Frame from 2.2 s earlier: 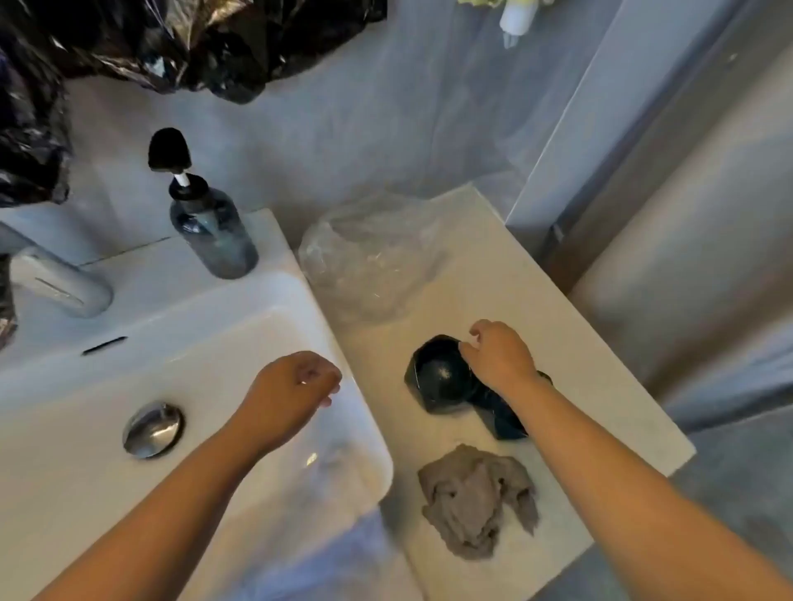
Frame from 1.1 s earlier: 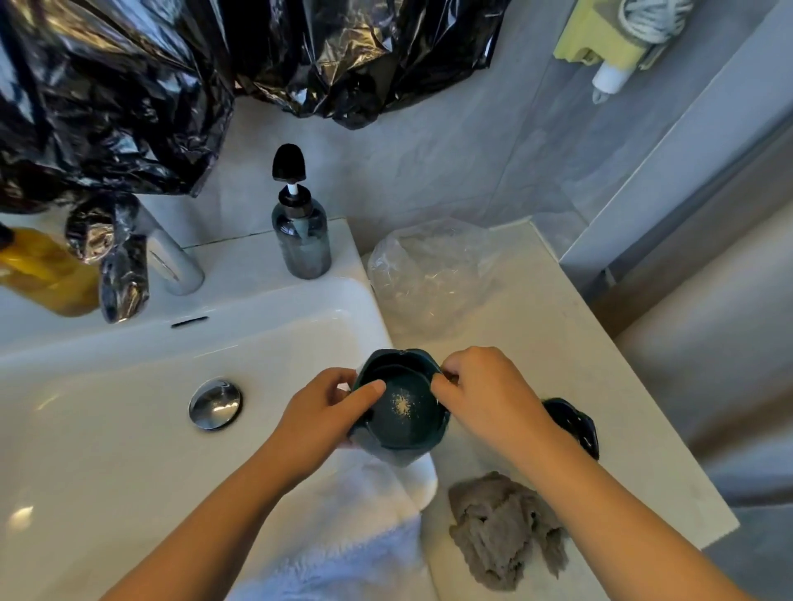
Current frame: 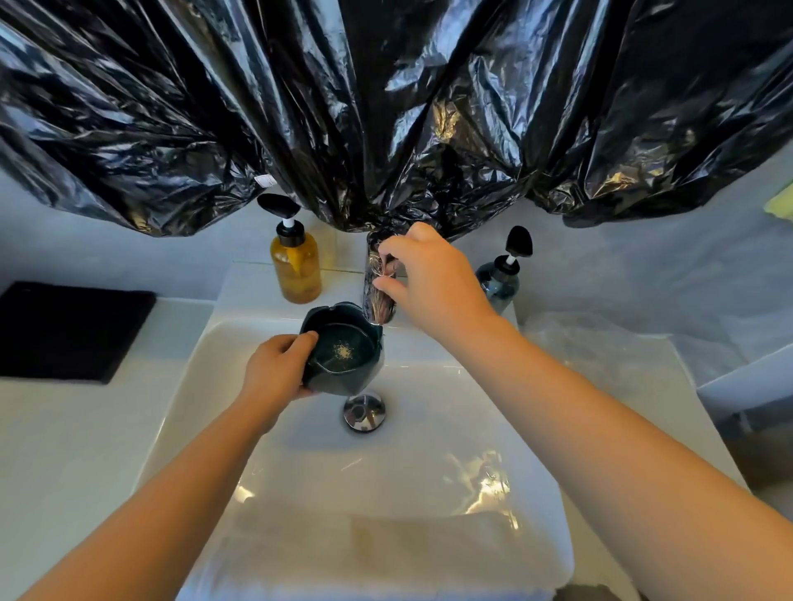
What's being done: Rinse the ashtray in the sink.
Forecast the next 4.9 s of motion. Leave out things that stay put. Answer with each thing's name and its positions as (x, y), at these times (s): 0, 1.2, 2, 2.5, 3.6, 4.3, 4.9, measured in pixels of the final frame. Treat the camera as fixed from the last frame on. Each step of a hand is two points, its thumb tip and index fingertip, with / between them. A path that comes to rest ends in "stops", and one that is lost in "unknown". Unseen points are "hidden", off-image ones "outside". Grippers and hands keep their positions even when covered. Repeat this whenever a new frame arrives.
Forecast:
dark teal faceted ashtray: (342, 349) (358, 394) (366, 371) (411, 362) (357, 361) (363, 378) (354, 361)
left hand: (312, 332)/(320, 344) (328, 372)/(338, 379) (340, 351)/(346, 353) (334, 341)/(332, 337) (338, 337)/(343, 339) (368, 363)/(351, 340) (364, 367)/(348, 343)
right hand: (377, 275)/(382, 256) (420, 330)/(427, 312) (391, 350)/(376, 363) (404, 360)/(427, 317) (392, 353)/(396, 329) (400, 373)/(385, 375) (401, 353)/(408, 331)

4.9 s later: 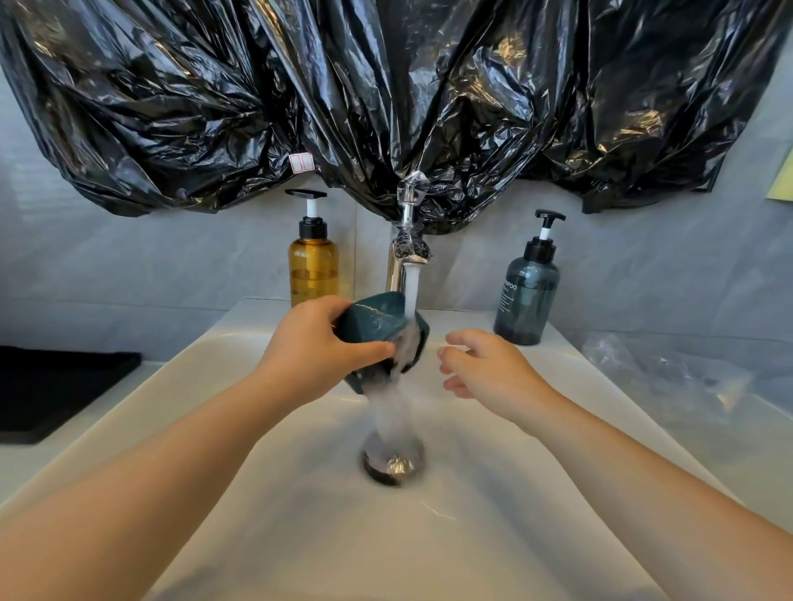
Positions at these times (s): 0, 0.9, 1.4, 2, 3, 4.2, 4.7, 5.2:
dark teal faceted ashtray: (382, 340) (395, 368) (397, 362) (400, 345) (404, 365) (426, 363) (470, 313) (420, 341)
left hand: (395, 341)/(374, 319) (407, 317)/(381, 329) (398, 309)/(386, 327) (396, 312)/(382, 328) (383, 312)/(380, 330) (363, 295)/(360, 323) (366, 295)/(360, 328) (402, 349)/(395, 337)
right hand: (439, 348)/(442, 337) (442, 370)/(422, 380) (434, 351)/(425, 360) (439, 362)/(427, 379) (432, 334)/(416, 352) (446, 325)/(440, 340) (454, 326)/(466, 268) (445, 315)/(429, 319)

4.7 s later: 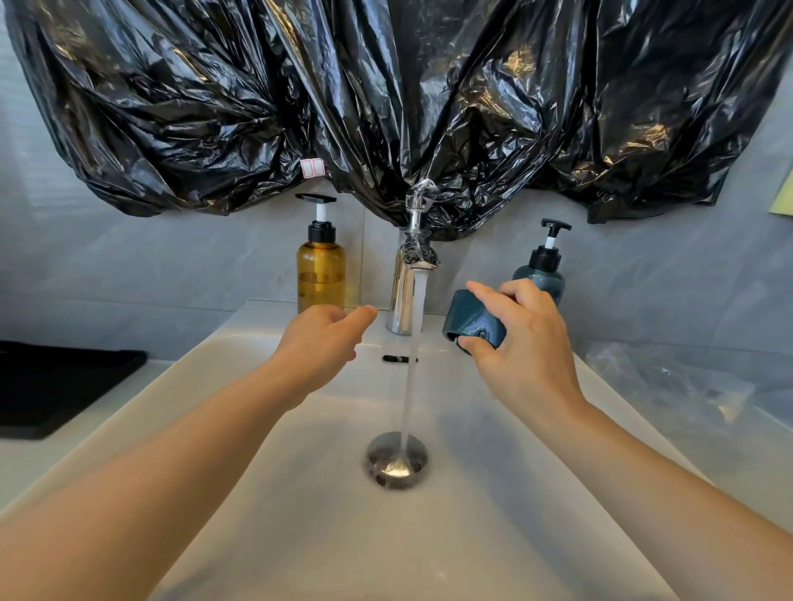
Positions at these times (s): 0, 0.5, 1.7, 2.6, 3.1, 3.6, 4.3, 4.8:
dark teal faceted ashtray: (476, 320) (426, 346) (401, 369) (406, 362) (433, 377) (411, 361) (412, 356) (412, 353)
left hand: (374, 300)/(367, 332) (409, 353)/(401, 342) (399, 309)/(384, 324) (394, 307)/(384, 310) (428, 387)/(429, 388) (401, 336)/(409, 347) (406, 333)/(421, 343) (409, 326)/(429, 331)
right hand: (460, 332)/(473, 275) (452, 321)/(436, 325) (435, 363)/(417, 369) (437, 348)/(416, 364) (450, 342)/(436, 370) (449, 322)/(427, 361) (448, 310)/(412, 354) (442, 309)/(410, 356)

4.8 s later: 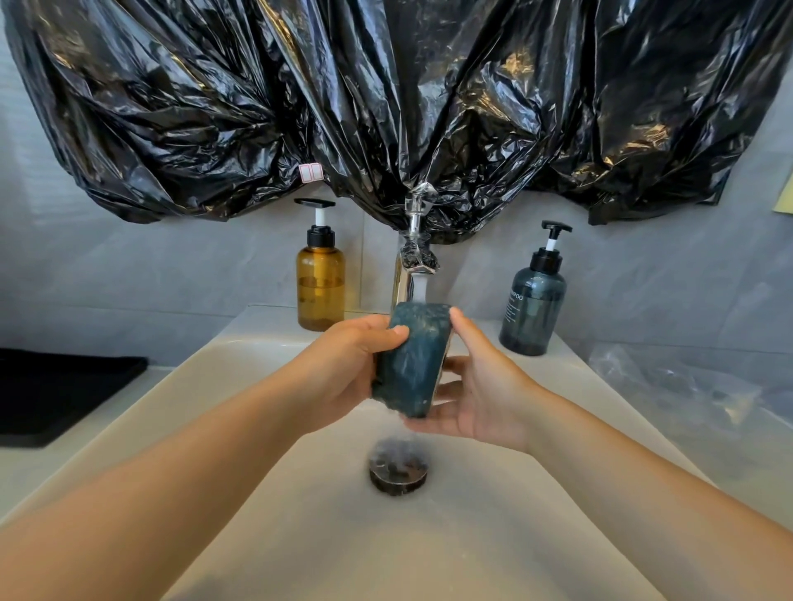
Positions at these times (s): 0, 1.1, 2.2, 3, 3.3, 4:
dark teal faceted ashtray: (413, 358) (407, 357) (401, 354) (423, 343) (432, 366) (406, 344)
left hand: (409, 331)/(429, 336) (394, 322)/(411, 331) (386, 311)/(393, 316) (378, 316)/(395, 330) (398, 339)/(403, 363) (372, 308)/(383, 326)
right hand: (442, 313)/(411, 361) (421, 312)/(416, 321) (424, 320)/(403, 348) (448, 310)/(439, 349) (458, 322)/(457, 369) (446, 309)/(424, 329)

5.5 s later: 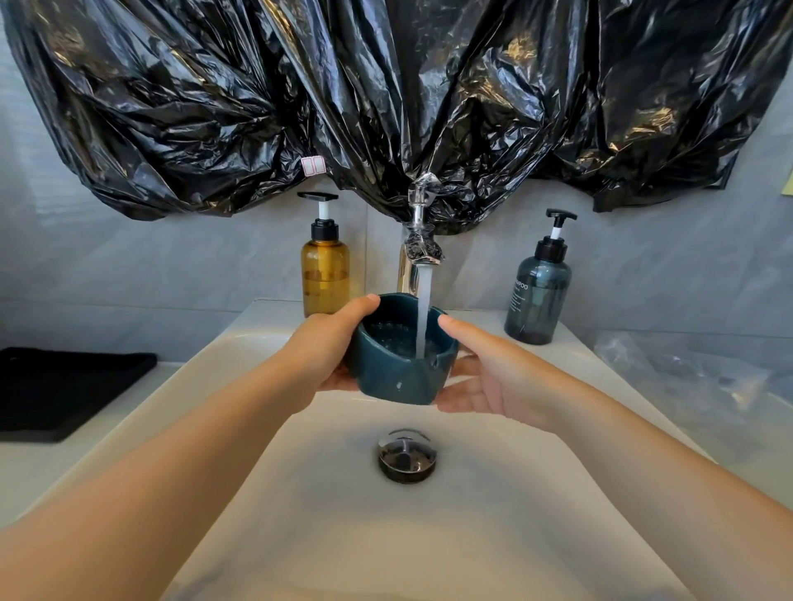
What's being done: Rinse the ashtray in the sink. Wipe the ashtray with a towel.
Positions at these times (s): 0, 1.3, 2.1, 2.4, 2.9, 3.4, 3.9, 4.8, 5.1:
dark teal faceted ashtray: (401, 349) (426, 365) (418, 359) (414, 364) (396, 350) (405, 333) (529, 519) outside (755, 491)
chrome faucet lever: (424, 193) (424, 193) (424, 193) (424, 194) (421, 220) stops
left hand: (377, 294)/(372, 316) (372, 292)/(372, 331) (406, 330)/(391, 348) (407, 335)/(386, 350) (402, 333)/(380, 326) (411, 360)/(395, 316) (491, 458)/(439, 465) outside (751, 413)/(636, 433)
right hand: (438, 319)/(417, 353) (459, 331)/(442, 353) (468, 237)/(466, 210) (420, 193)/(417, 158) (429, 244)/(429, 198) (517, 330)/(514, 278) outside outside outside

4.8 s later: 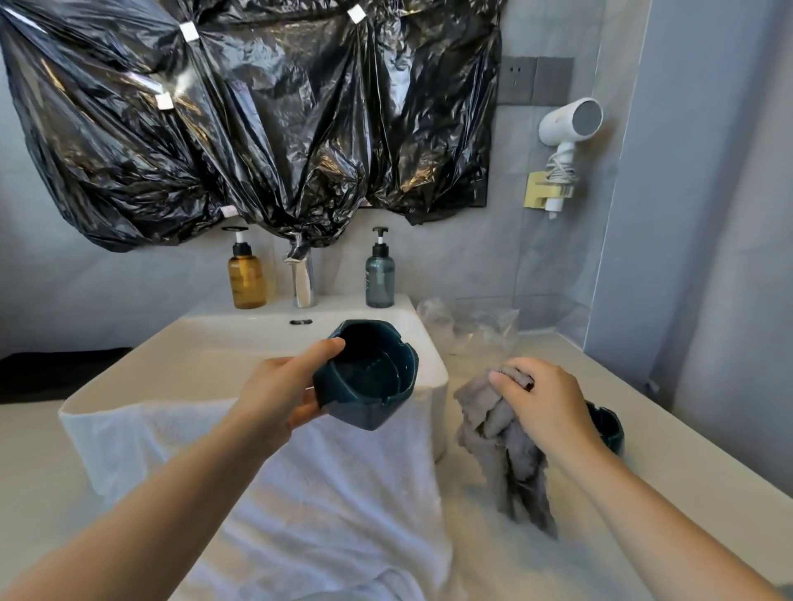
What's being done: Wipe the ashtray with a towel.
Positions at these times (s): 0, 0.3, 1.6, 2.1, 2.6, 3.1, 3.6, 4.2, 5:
dark teal faceted ashtray: (365, 373) (361, 319) (320, 330) (321, 328) (315, 323) (312, 340) (316, 337) (325, 331) (328, 323)
small gray towel: (506, 440) (461, 353) (367, 366) (358, 339) (335, 335) (334, 349) (332, 355) (342, 363) (346, 370)
left hand: (343, 342)/(337, 359) (341, 290)/(334, 310) (311, 307)/(304, 320) (308, 305)/(302, 320) (306, 300)/(302, 316) (318, 314)/(310, 327) (315, 312)/(307, 326) (321, 308)/(315, 315) (321, 309)/(315, 307)
right hand: (491, 372)/(506, 397) (455, 275)/(483, 304) (379, 385)/(391, 355) (375, 314)/(373, 325) (351, 291)/(352, 275) (344, 323)/(339, 306) (337, 331)/(326, 325) (337, 318)/(355, 347) (331, 346)/(348, 348)

